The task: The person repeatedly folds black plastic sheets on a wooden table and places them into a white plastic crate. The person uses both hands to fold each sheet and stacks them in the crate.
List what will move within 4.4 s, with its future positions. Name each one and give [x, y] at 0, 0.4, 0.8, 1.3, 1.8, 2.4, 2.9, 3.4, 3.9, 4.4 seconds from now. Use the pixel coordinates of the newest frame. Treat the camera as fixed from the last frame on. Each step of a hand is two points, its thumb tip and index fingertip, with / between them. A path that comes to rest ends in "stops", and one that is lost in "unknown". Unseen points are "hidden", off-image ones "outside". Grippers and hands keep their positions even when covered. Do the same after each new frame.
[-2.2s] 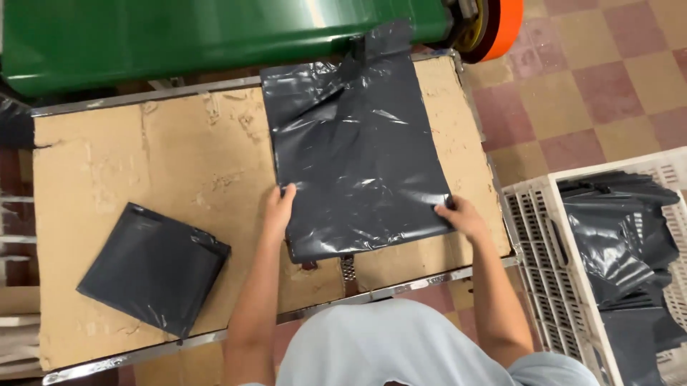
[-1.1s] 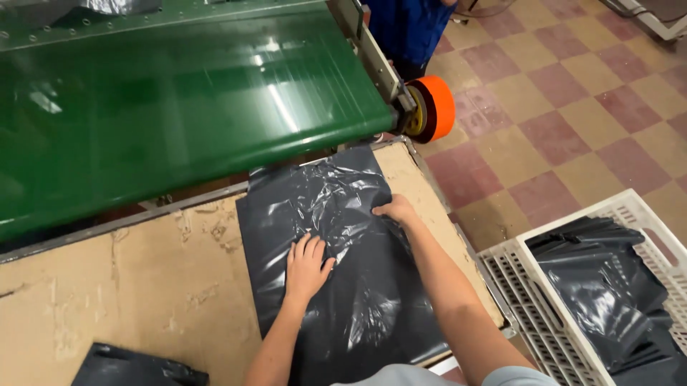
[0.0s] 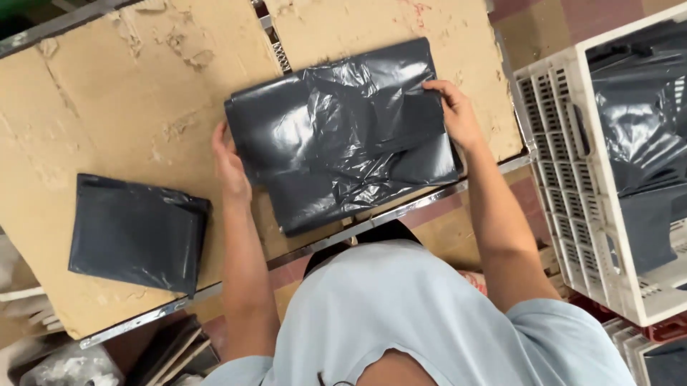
black plastic sheet: [343, 134] [343, 138] [351, 145] [354, 143] [392, 173] [419, 139] [326, 185] [151, 222] [147, 267] [466, 246]
folded black plastic sheet: [140, 233] [140, 233] [140, 233] [140, 233] [140, 233] [140, 233] [140, 233] [142, 250] [146, 273] [466, 254]
left hand: [214, 142]/[220, 122] [255, 162]/[261, 143] [278, 209]/[282, 199] [311, 227]/[309, 227] [373, 157]/[376, 159] [385, 114]/[363, 98] [250, 269]/[222, 263] [99, 214]/[73, 212] [134, 249]/[120, 228] [431, 231]/[407, 147]
right hand: [435, 94]/[424, 83] [444, 110]/[429, 97] [448, 142]/[440, 145] [444, 165]/[442, 165] [393, 234]/[383, 217] [438, 175]/[434, 177] [366, 169]/[364, 161] [185, 234]/[194, 216] [179, 264]/[188, 192] [493, 254]/[499, 225]

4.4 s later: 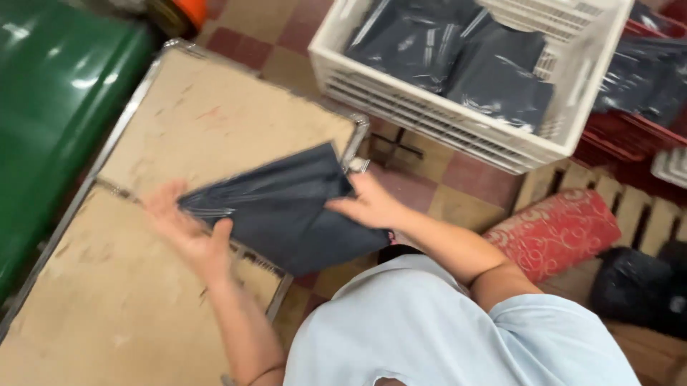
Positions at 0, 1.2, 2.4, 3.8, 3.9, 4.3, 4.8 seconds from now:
black plastic sheet: [288, 211] [482, 103] hidden hidden hidden hidden hidden
folded black plastic sheet: [288, 217] [482, 107] hidden hidden hidden hidden hidden
left hand: [224, 223]/[163, 191] [467, 125]/[465, 116] outside/[33, 299] outside outside outside outside
right hand: [325, 200]/[318, 180] [475, 87]/[475, 71] [124, 141]/[140, 150] [246, 336]/[231, 324] [243, 325]/[244, 322] [247, 349]/[240, 327] [215, 364]/[214, 350]

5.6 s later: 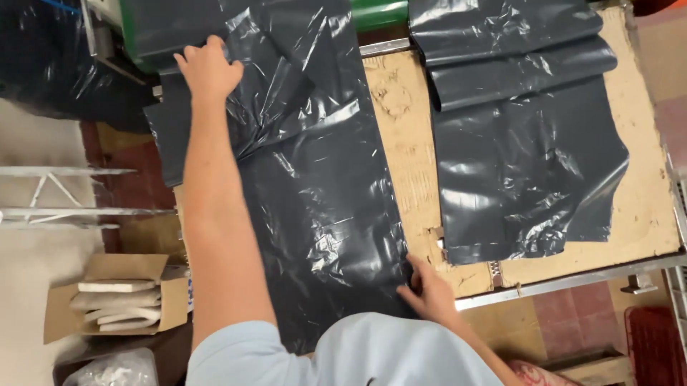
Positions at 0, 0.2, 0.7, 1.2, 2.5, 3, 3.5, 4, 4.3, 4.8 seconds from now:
black plastic sheet: [301, 166] [293, 171] [289, 225] [302, 272] [293, 290] outside [290, 244] [303, 172] [296, 177] [297, 204]
left hand: [235, 64]/[220, 49] [248, 113]/[245, 107] [343, 291]/[348, 290] [301, 332]/[268, 320] outside/[250, 351] outside [136, 217]/[157, 200] [212, 154]/[200, 156] [236, 239]/[225, 246] [254, 280]/[248, 291]
right hand: [400, 289]/[409, 257] [389, 233]/[388, 225] [363, 244]/[371, 234] [396, 286]/[404, 268] [363, 304]/[373, 277] outside/[425, 376] [401, 197]/[401, 193] [383, 125]/[386, 107] [399, 223]/[405, 220] [414, 248]/[423, 244]

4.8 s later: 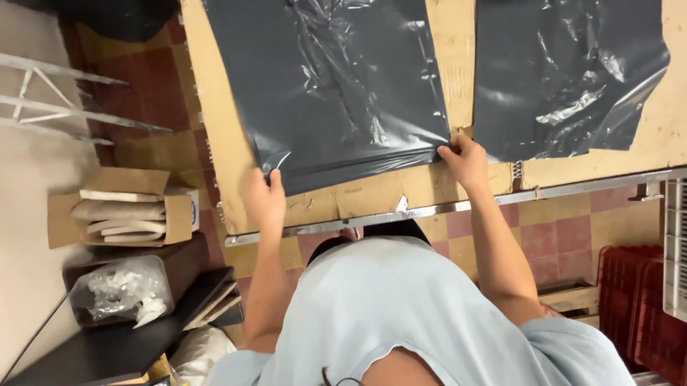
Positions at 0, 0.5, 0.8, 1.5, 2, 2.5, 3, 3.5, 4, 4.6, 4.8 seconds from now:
black plastic sheet: [333, 80] [329, 64] [332, 71] [334, 60] [330, 78] [344, 130] [351, 132] [348, 132] [368, 163] [339, 163] [339, 163]
black plastic sheet: [567, 73] [567, 73] [567, 73] [567, 73] [567, 73] [567, 73] [567, 73] [567, 73] [567, 73] [554, 73] [555, 51]
left hand: [277, 171]/[271, 183] [255, 29]/[259, 19] outside [311, 31]/[301, 3] [329, 78]/[335, 78] [244, 114]/[244, 112] [350, 128]/[331, 91] [299, 211]/[290, 174] [328, 146]/[340, 168] [363, 156]/[340, 120] [488, 161]/[508, 111]
right hand: [440, 150]/[448, 147] [356, 106]/[352, 87] [332, 104]/[323, 68] [380, 5]/outside outside [419, 149]/[414, 141] [343, 111]/[354, 73] [370, 161]/[374, 128] [388, 206]/[387, 213] [624, 96]/[643, 92] [634, 57]/[661, 53]

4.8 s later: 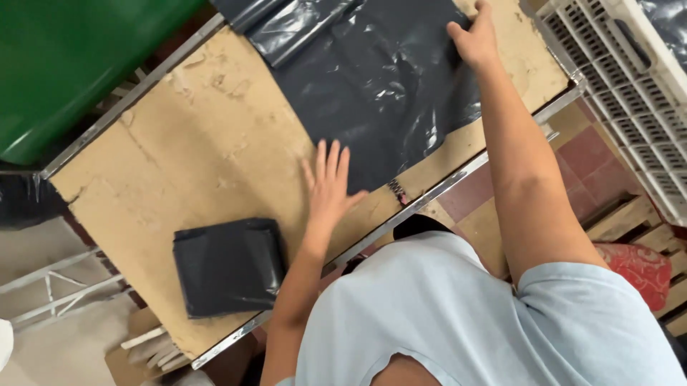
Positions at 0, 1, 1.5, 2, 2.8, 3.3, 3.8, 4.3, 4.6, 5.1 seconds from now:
black plastic sheet: [365, 70] [422, 210] [351, 95] [348, 102] [371, 143] [373, 132] [392, 153] [405, 130] [425, 139] [251, 240]
left hand: [364, 192]/[346, 149] [409, 367]/[408, 337] [244, 70]/[253, 82] [279, 80]/[257, 71] [248, 131]/[277, 138] [364, 219]/[349, 201] [357, 120]/[379, 157] [357, 129]/[335, 124] [376, 169]/[368, 172] [185, 285]/[181, 297]
right hand: [450, 23]/[476, 3] [624, 197]/[583, 193] [395, 6]/outside [376, 15]/outside [451, 128]/[451, 125] [412, 177]/[399, 162] [432, 196]/[440, 206] [442, 158]/[431, 159] [426, 174]/[427, 155] [278, 266]/[284, 264]

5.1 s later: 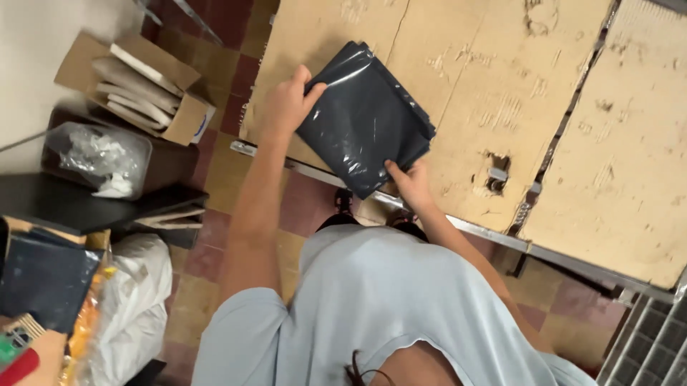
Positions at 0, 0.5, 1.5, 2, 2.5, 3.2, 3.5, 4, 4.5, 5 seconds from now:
black plastic sheet: [375, 129] [391, 141] hidden hidden hidden hidden hidden hidden hidden hidden
black plastic sheet: [363, 118] [394, 137] outside hidden hidden hidden hidden hidden hidden hidden
black plastic sheet: hidden hidden hidden outside outside [403, 49] [384, 83] [380, 71] [370, 107] [358, 105]
black plastic sheet: hidden hidden hidden outside outside [650, 92] [612, 131] stops
left hand: [322, 84]/[304, 87] [389, 107]/[378, 95] [459, 29]/[459, 36] outside [385, 17]/[378, 22] [374, 215]/[362, 234] [396, 143]/[390, 106] [380, 230]/[376, 184] [226, 196]/[233, 193] [235, 27]/[247, 7]
right hand: [388, 161]/[389, 165] [419, 162]/[472, 135] outside [674, 36]/[624, 32] [630, 37]/[661, 30] [551, 162]/[554, 164] [457, 170]/[474, 153] [415, 160]/[443, 140] [456, 245]/[453, 204] [495, 162]/[497, 160]

